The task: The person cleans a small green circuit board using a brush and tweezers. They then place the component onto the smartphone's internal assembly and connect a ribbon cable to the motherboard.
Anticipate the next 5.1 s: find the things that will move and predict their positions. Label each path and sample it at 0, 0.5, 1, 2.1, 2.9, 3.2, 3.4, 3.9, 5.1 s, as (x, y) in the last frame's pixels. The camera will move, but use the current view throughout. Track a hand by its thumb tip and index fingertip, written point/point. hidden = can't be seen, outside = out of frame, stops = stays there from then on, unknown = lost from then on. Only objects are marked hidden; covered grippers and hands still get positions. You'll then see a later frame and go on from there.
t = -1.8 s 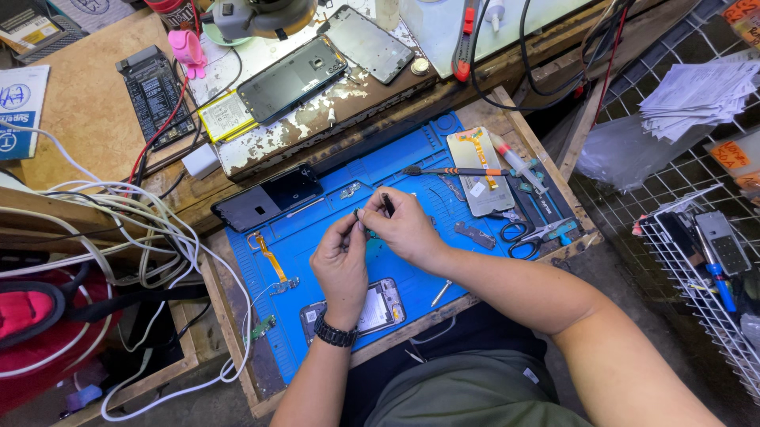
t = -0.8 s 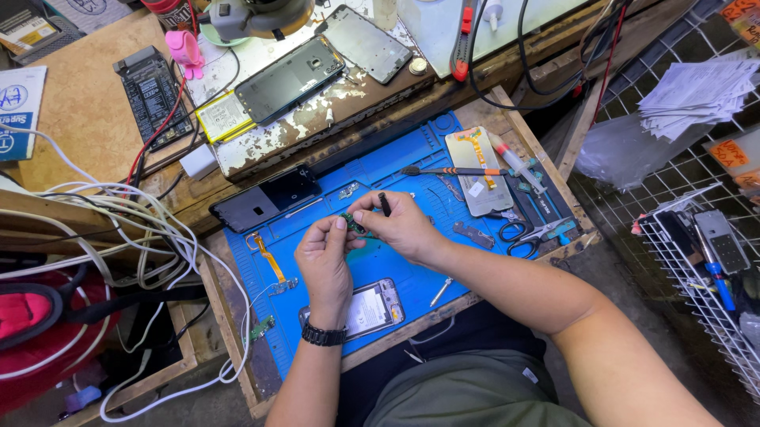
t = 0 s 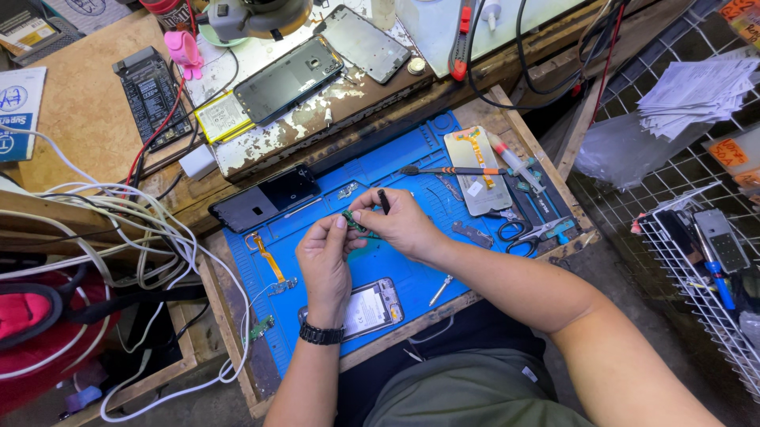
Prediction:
left hand: (338, 219)/(347, 217) (343, 219)/(354, 220) (343, 220)/(354, 220) (346, 221)/(355, 221) (358, 224)/(358, 217) (358, 226)/(358, 217) (359, 226)/(359, 218) (356, 224)/(359, 219) (341, 219)/(352, 221)

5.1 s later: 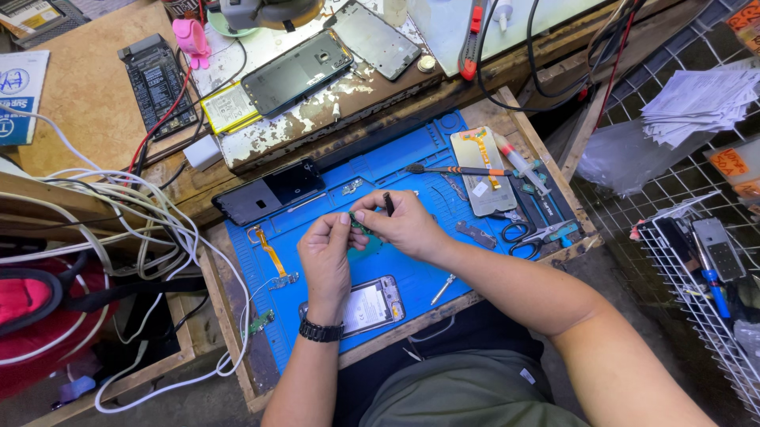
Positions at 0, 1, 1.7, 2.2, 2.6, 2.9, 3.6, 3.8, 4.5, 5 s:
small green circuit board: (357, 223) (356, 218) (359, 216) (364, 205) (363, 207) (357, 212) (354, 214) (358, 210) (364, 195) (363, 192)
black tweezers: (389, 205) (390, 203) (391, 202) (397, 196) (398, 195) (392, 200) (392, 203) (395, 199) (402, 187) (400, 183)
left hand: (344, 215)/(355, 218) (341, 215)/(352, 216) (345, 218)/(345, 215) (331, 215)/(329, 205) (335, 215)/(333, 209) (337, 215)/(333, 209) (343, 217)/(345, 213) (340, 216)/(340, 213) (345, 214)/(341, 211) (335, 208)/(332, 211)
right hand: (357, 215)/(352, 215) (360, 216)/(355, 211) (362, 214)/(352, 203) (367, 207)/(357, 195) (367, 207)/(359, 196) (361, 213)/(356, 204) (360, 214)/(356, 208) (363, 210)/(359, 202) (368, 198)/(366, 189) (368, 194)/(365, 186)

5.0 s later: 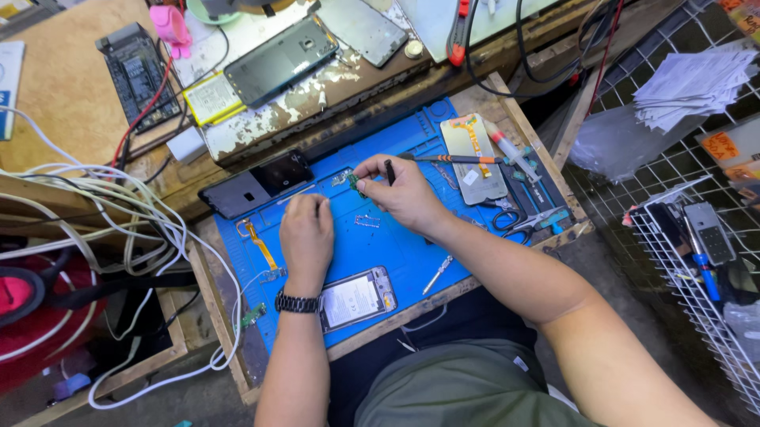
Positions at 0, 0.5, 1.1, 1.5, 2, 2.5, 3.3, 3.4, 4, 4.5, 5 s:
small green circuit board: (354, 183) (344, 206) (344, 206) (344, 205) (343, 205) (342, 205) (343, 206) (343, 206) (339, 211) (341, 210) (348, 204)
black tweezers: (391, 173) (377, 191) (377, 190) (376, 191) (377, 194) (377, 197) (378, 194) (378, 194) (373, 200) (377, 193) (380, 185)
right hand: (359, 185)/(356, 177) (350, 204)/(345, 198) (350, 202)/(344, 195) (349, 203)/(344, 198) (348, 204)/(342, 198) (351, 206)/(346, 202) (348, 205)/(342, 200) (348, 205)/(342, 200) (345, 210)/(340, 207) (346, 206)/(341, 200) (349, 200)/(346, 194)

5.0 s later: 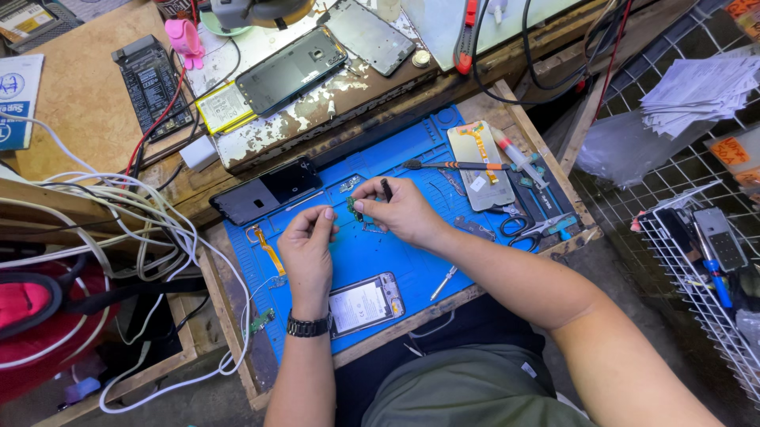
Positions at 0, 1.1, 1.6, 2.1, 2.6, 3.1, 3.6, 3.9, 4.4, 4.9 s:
small green circuit board: (355, 210) (357, 207) (337, 216) (339, 211) stops
black tweezers: (387, 191) (389, 184) (391, 187) (372, 205) (372, 204) (387, 189) stops
left hand: (329, 210)/(331, 208) (324, 217)/(325, 210) (336, 212)/(332, 200) (337, 212)/(334, 198) (341, 212)/(336, 198) (348, 213)/(341, 197) stops
right hand: (356, 205)/(353, 199) (359, 200)/(360, 198) (372, 192)/(366, 184) (376, 203)/(377, 203) (376, 204)/(377, 202) (357, 197)/(356, 200) (363, 194)/(360, 200) stops

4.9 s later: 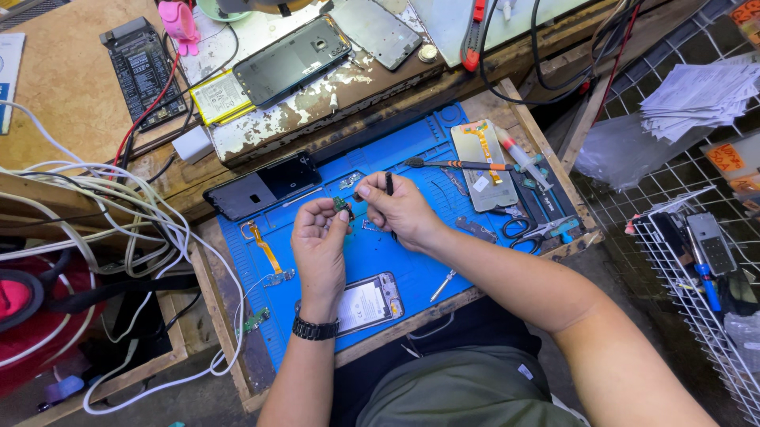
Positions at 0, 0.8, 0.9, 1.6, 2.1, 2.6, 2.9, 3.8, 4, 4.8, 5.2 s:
left hand: (346, 212)/(335, 200) (352, 213)/(341, 195) (353, 214)/(341, 197) (357, 213)/(337, 195) (361, 215)/(343, 193) (351, 210)/(344, 196) (337, 208)/(334, 197) (339, 211)/(336, 198) (338, 210)/(336, 198) (347, 213)/(342, 197) (345, 212)/(345, 198)
right hand: (362, 186)/(359, 194) (360, 191)/(356, 192) (360, 192)/(357, 193) (359, 198)/(355, 198) (358, 202)/(355, 199) (358, 203)/(357, 203) (357, 200)/(351, 203) (355, 207)/(355, 211) (354, 210)/(352, 209) (357, 206)/(353, 204) (355, 205)/(354, 202)

